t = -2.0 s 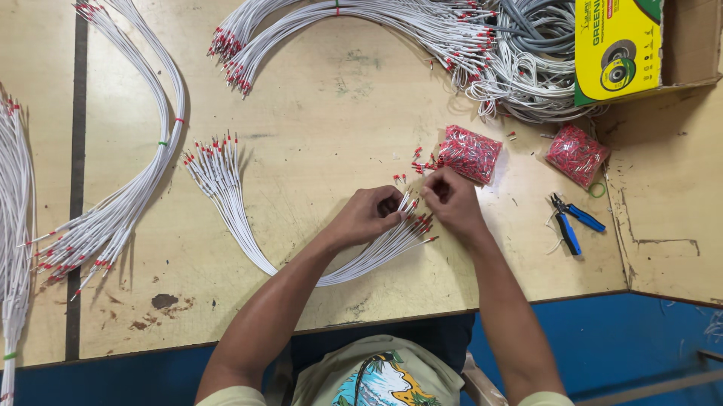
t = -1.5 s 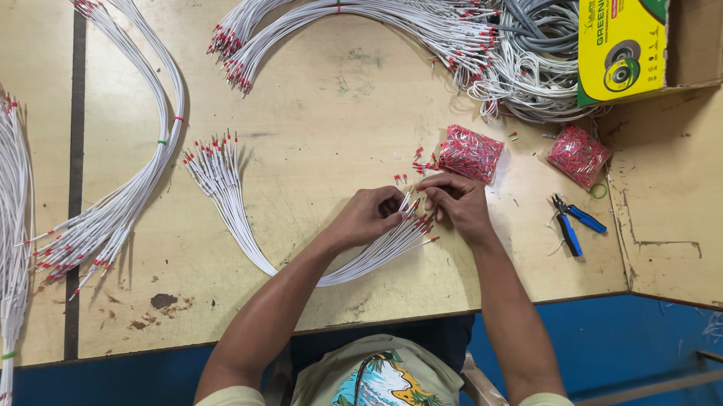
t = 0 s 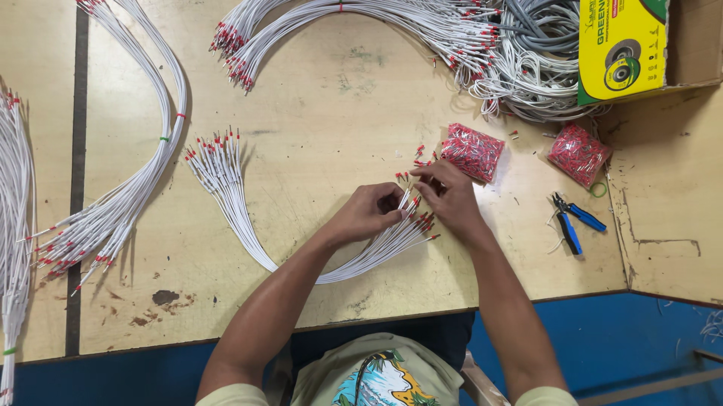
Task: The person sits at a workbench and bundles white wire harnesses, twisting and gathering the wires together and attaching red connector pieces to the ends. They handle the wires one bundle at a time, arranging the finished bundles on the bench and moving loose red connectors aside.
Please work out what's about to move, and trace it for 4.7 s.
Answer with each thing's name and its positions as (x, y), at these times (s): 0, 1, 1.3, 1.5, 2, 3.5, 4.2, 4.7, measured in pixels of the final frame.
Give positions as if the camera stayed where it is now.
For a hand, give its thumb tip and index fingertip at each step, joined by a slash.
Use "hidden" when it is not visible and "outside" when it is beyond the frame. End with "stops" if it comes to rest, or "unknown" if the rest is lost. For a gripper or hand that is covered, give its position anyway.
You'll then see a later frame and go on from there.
white wire bundle with red tips and yellow band: (271, 266) (264, 263) (266, 264) (268, 264) (271, 267) (262, 263) (303, 278) (304, 278)
left hand: (406, 214)/(402, 210) (398, 211)/(397, 206) (400, 211)/(398, 205) (402, 212)/(398, 206) (402, 212)/(400, 205) (396, 214)/(392, 209) (383, 208)/(378, 207) (384, 210)/(379, 207)
right hand: (415, 186)/(414, 174) (412, 185)/(418, 183) (425, 178)/(422, 168) (427, 178)/(427, 170) (421, 186)/(423, 180) (392, 178)/(395, 173) (395, 179)/(402, 175) (414, 175)/(417, 172)

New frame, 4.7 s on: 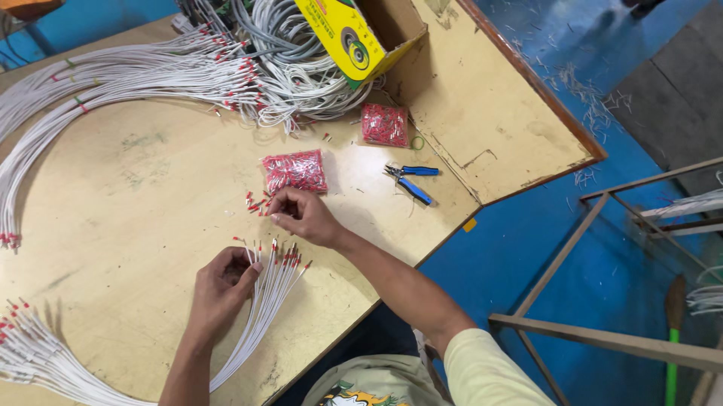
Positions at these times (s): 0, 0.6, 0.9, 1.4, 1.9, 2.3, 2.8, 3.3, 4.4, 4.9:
white wire bundle with red tips and yellow band: (215, 383) (163, 403) (166, 401) (170, 401) (169, 399) (159, 400) outside (146, 405) (170, 399) (173, 398)
left hand: (260, 265)/(256, 264) (273, 259)/(267, 256) (274, 257)/(269, 255) (277, 257)/(271, 252) (277, 257)/(271, 253) (280, 284)/(277, 280) (272, 278)/(272, 279) (264, 266)/(262, 264) (278, 257)/(279, 249) (279, 257)/(280, 250)
right hand: (269, 217)/(270, 212) (285, 216)/(281, 215) (287, 219)/(281, 219) (284, 223)/(279, 220) (282, 223)/(278, 223) (265, 234)/(264, 225) (251, 233)/(256, 227) (269, 223)/(266, 217) (282, 221)/(276, 216) (285, 223)/(278, 219)

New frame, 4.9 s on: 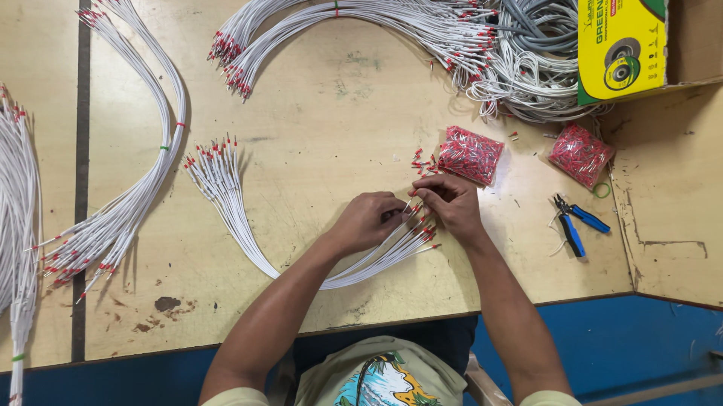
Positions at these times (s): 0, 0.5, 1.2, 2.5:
white wire bundle with red tips and yellow band: (273, 273) (274, 274) (281, 276) (294, 277)
left hand: (405, 217)/(407, 212) (406, 216)/(404, 213) (384, 244)/(364, 230) (376, 262)/(375, 256)
right hand: (420, 191)/(417, 184) (413, 199)/(412, 192) (467, 162)/(464, 160) (468, 157)/(465, 154)

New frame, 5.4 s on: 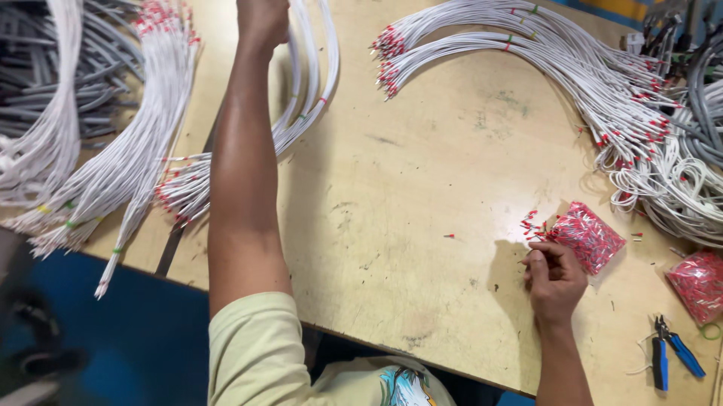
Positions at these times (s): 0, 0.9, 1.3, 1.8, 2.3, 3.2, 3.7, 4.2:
white wire bundle with looped, tangled end: (54, 126) (54, 126) (54, 126) (54, 126) (54, 126) (54, 126) (23, 155) hidden
right hand: (535, 252)/(533, 246) (517, 253)/(517, 246) (503, 260)/(500, 254) (485, 257)/(483, 251) (497, 249)/(494, 242) (505, 244)/(503, 242) (505, 248)/(503, 244) (498, 252)/(496, 246)

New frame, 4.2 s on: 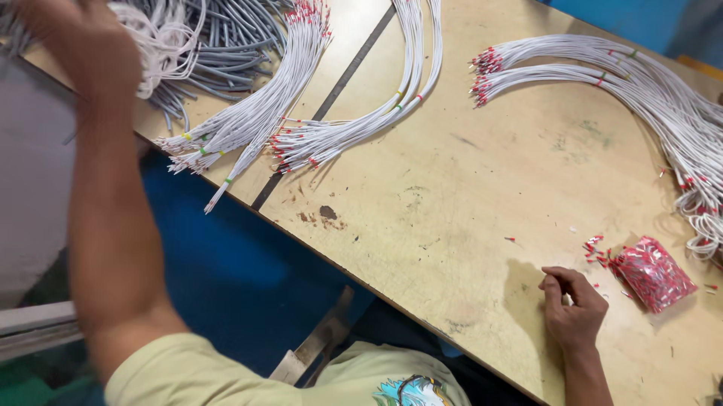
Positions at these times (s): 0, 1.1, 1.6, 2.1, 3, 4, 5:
white wire bundle with looped, tangled end: hidden (453, 299) (452, 287) (452, 291) (448, 281) (451, 284) (453, 293)
right hand: (551, 277)/(549, 270) (551, 307)/(538, 287) (567, 345)/(578, 333) (563, 343)/(561, 328) (562, 337)/(556, 340) (568, 345)/(564, 344) (561, 349)/(558, 345)

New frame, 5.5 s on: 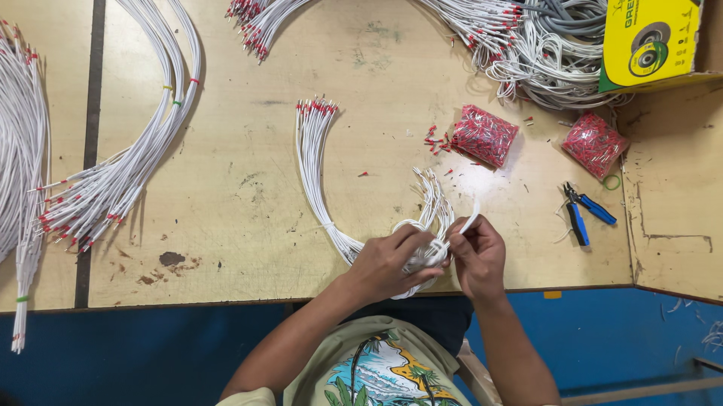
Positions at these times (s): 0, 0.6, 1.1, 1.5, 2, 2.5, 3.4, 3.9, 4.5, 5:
left hand: (439, 275)/(429, 236) (420, 264)/(420, 245) (422, 269)/(402, 263) (424, 272)/(403, 268) (430, 271)/(427, 251) (436, 263)/(423, 255) (397, 259)/(406, 244) (406, 289)/(410, 273) (409, 274)/(409, 260) (422, 285)/(419, 273)
right hand: (457, 235)/(458, 231) (449, 235)/(448, 234) (446, 234)/(443, 234) (454, 239)/(451, 239) (453, 238)/(452, 239) (474, 227)/(469, 230) (442, 271)/(439, 266) (441, 282)/(447, 277) (448, 270)/(448, 260) (456, 261)/(449, 253)

